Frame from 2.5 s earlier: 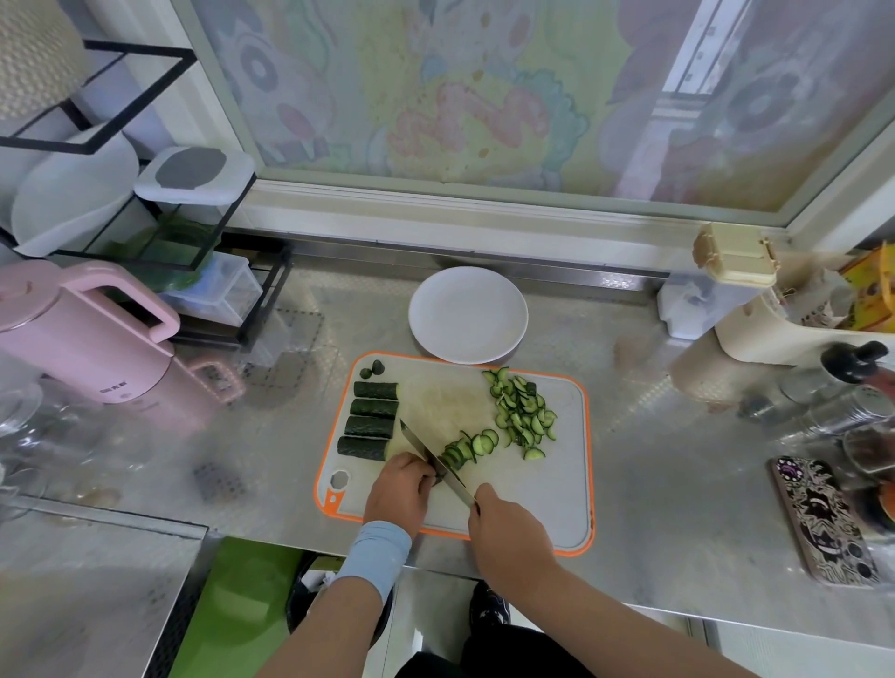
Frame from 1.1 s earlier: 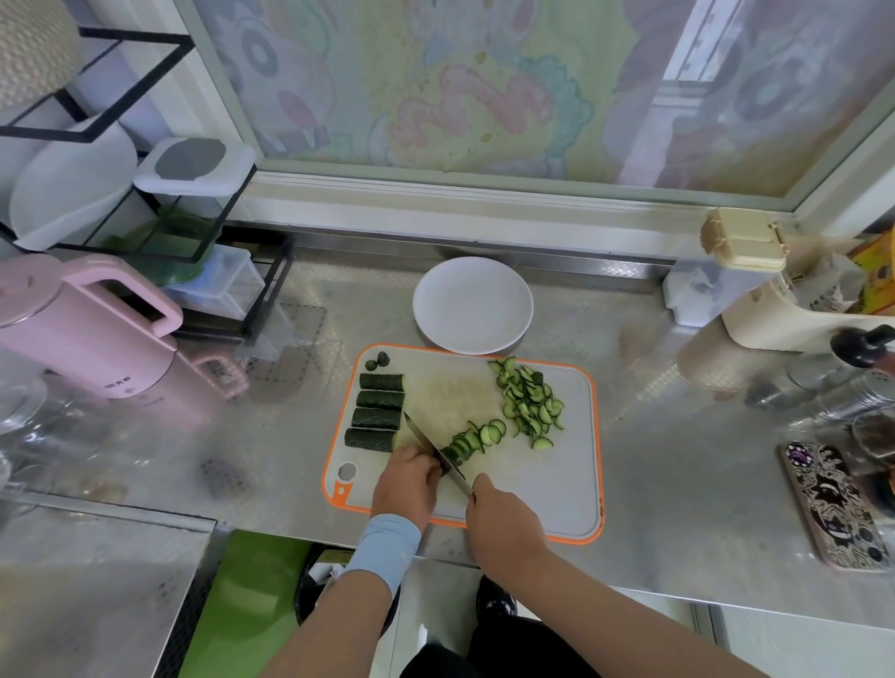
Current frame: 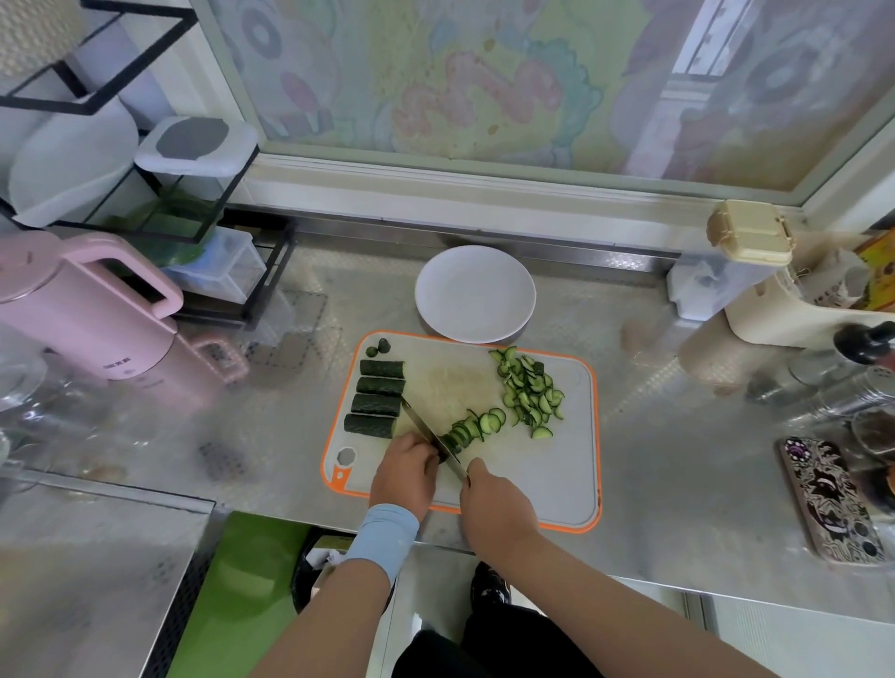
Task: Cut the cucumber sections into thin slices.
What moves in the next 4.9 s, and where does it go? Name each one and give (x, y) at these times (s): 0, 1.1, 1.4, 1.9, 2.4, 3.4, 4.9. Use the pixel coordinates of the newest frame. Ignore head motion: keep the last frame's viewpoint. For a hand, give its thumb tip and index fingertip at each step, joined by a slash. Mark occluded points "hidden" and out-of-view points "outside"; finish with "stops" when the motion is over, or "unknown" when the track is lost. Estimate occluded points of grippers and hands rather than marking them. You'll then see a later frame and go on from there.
right hand: (477, 495)/(477, 489) (480, 506)/(478, 491) (487, 504)/(486, 505) (487, 511)/(483, 504) (484, 502)/(485, 508) (477, 497)/(479, 500) (471, 496)/(470, 496)

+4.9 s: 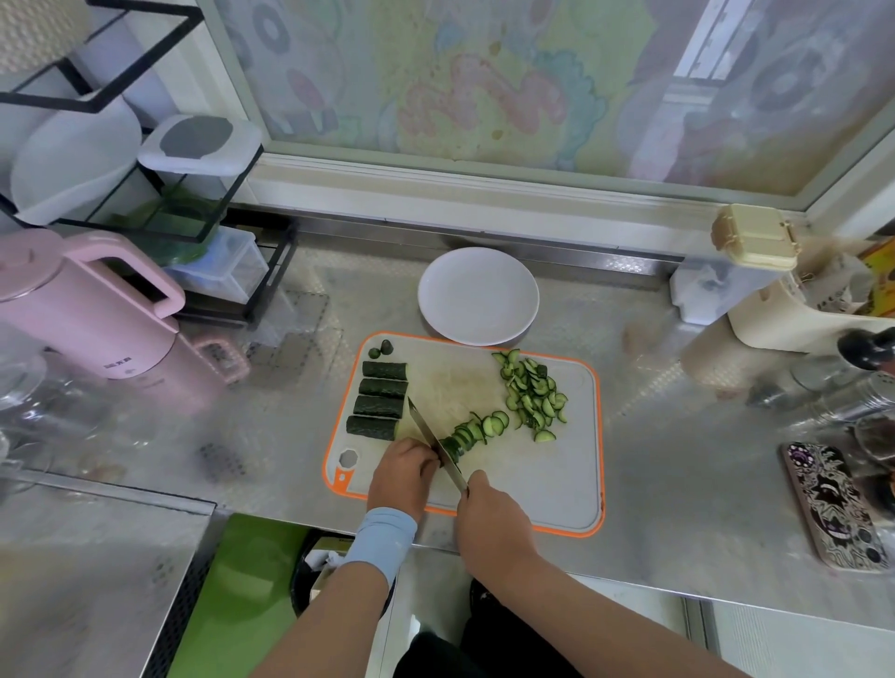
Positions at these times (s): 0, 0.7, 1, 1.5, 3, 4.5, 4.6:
kitchen knife: (441, 450) (465, 417) (479, 394) (510, 410) (496, 408) (492, 383) (474, 396)
bunch of thin cucumber slices: (478, 429) (481, 425) (478, 427) (481, 412) (476, 391) (471, 409) (468, 412)
left hand: (433, 462)/(436, 462) (440, 454)/(445, 452) (402, 419)/(417, 416) (491, 417)/(485, 389) (455, 383)/(462, 377) (384, 360)/(412, 349) (385, 381)/(406, 373)
right hand: (475, 499)/(474, 499) (497, 450)/(502, 464) (511, 413)/(517, 422) (509, 411)/(516, 403) (513, 418)/(520, 410) (512, 404)/(521, 423) (491, 421)/(498, 438)

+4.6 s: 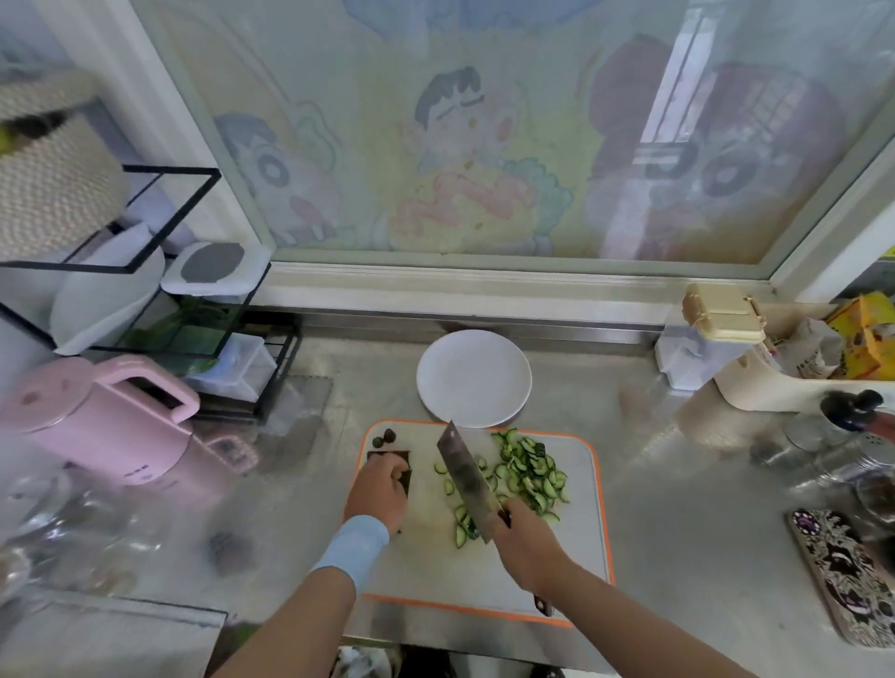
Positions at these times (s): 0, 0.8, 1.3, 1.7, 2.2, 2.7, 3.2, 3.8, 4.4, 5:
kitchen knife: (473, 489) (498, 481) (452, 470) (444, 466) (425, 463) (472, 485) stops
dark green cucumber section: (371, 521) (371, 521) (371, 521) (373, 518) (387, 522) (452, 508) (459, 495) stops
bunch of thin cucumber slices: (468, 506) (525, 478) (515, 475) stops
left hand: (387, 478)/(408, 467) (393, 510)/(374, 478) (374, 468)/(374, 442) (377, 532)/(378, 515) (383, 525)/(395, 506) (453, 512)/(460, 492) (463, 507)/(469, 504) (464, 513)/(469, 504) (467, 502)/(473, 503) (467, 504)/(473, 505)
right hand: (491, 515)/(499, 532) (520, 524)/(524, 531) (474, 504)/(478, 507) (463, 499)/(469, 503) (435, 496)/(442, 501) (498, 516)/(493, 526) (493, 520)/(484, 496) (502, 519)/(492, 508) (498, 531)/(496, 503) (499, 534)/(496, 507)

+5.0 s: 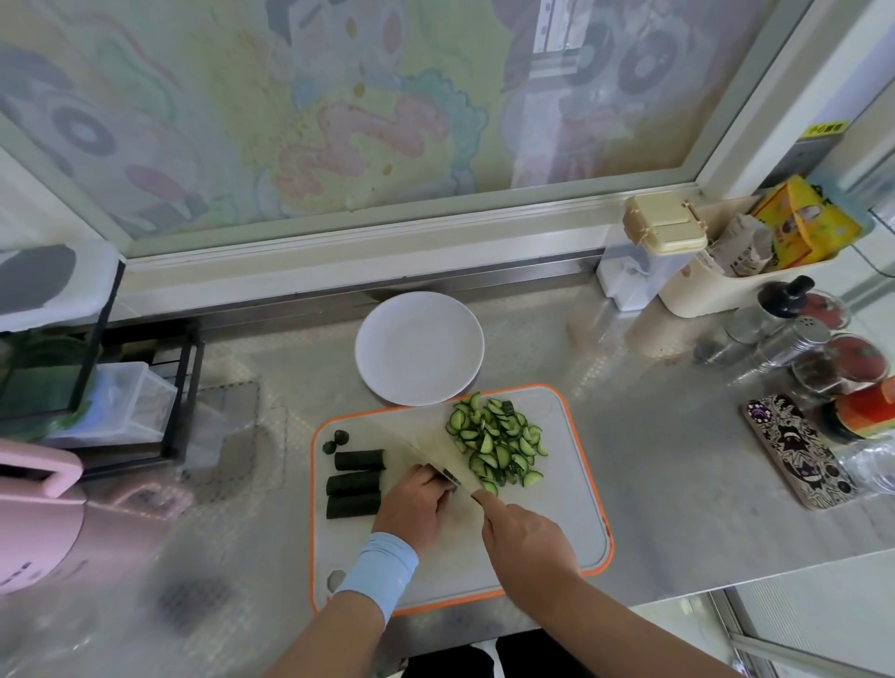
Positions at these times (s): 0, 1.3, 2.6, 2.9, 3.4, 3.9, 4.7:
right hand: (491, 514)/(480, 485) (487, 510)/(483, 504) (477, 506)/(479, 503) (491, 518)/(492, 518) (473, 506)/(473, 500) (493, 525)/(495, 527) (489, 525)/(497, 533)

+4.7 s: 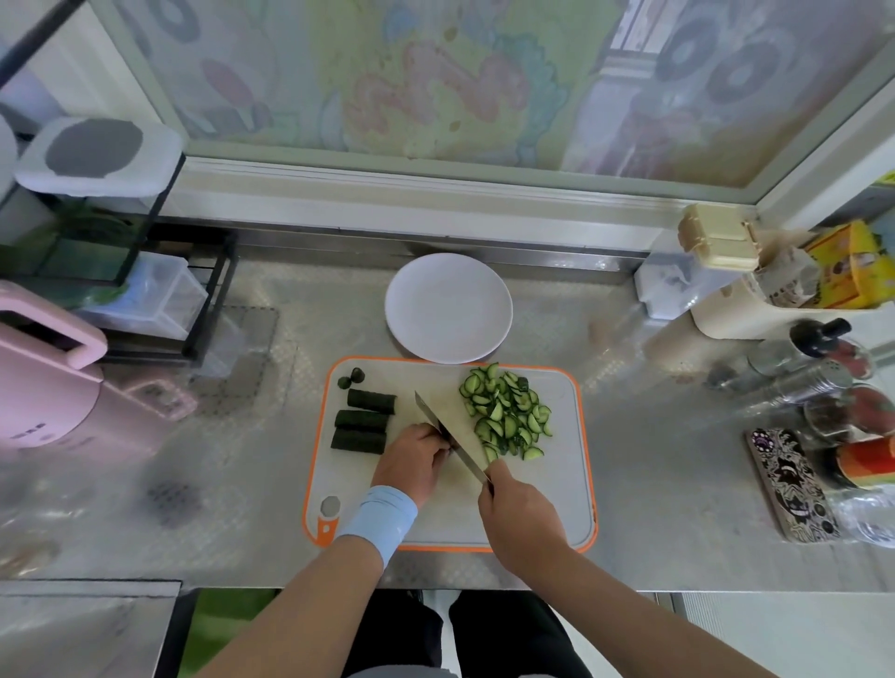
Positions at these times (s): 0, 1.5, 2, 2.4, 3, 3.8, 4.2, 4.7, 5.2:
kitchen knife: (454, 442) (444, 432) (455, 450) (443, 433) (452, 451) (449, 450) (436, 432) (447, 454) (433, 436)
right hand: (488, 484)/(495, 492) (476, 477)/(481, 480) (487, 492)/(494, 500) (473, 476)/(479, 479) (480, 496)/(487, 502) (478, 494)/(485, 504) (467, 480)/(474, 482) (477, 501)/(483, 511) (463, 479)/(470, 490)

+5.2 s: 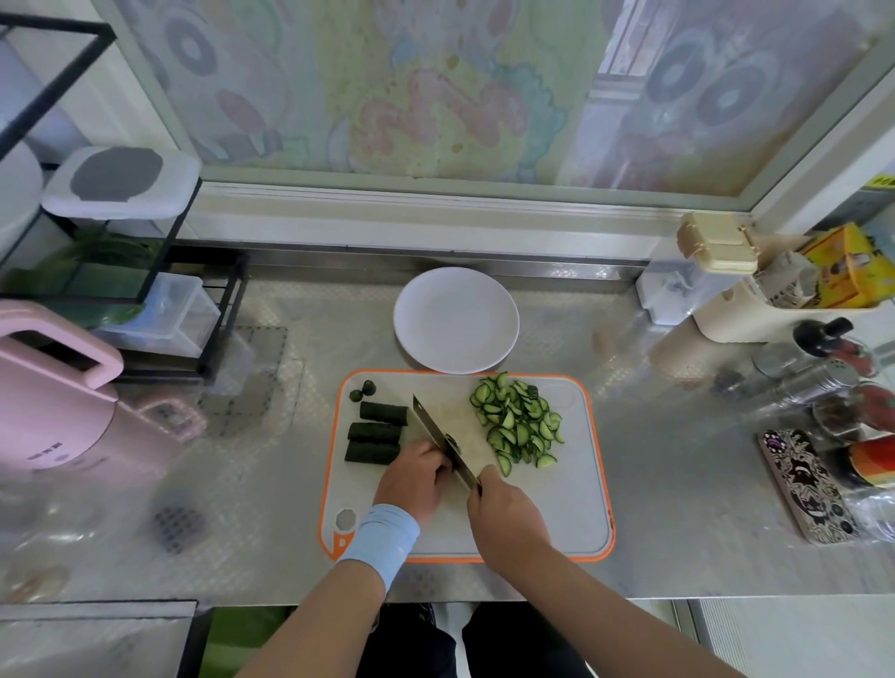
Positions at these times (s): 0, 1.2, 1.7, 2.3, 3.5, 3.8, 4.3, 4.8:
kitchen knife: (447, 445) (460, 469) (444, 451) (455, 471) (437, 452) (450, 470) (440, 455) (451, 473)
dark green cucumber section: (445, 460) (440, 466) (439, 466) (440, 468) (434, 470) stops
left hand: (447, 466)/(451, 464) (441, 472)/(447, 470) (440, 476)/(445, 476) (440, 471)/(444, 470) (437, 477)/(441, 476) stops
right hand: (479, 487)/(486, 498) (498, 518)/(502, 523) (478, 501)/(483, 501) (492, 522)/(496, 529) (472, 498)/(476, 504) (487, 516)/(494, 526) (473, 504)/(479, 505) (486, 517)/(494, 528)

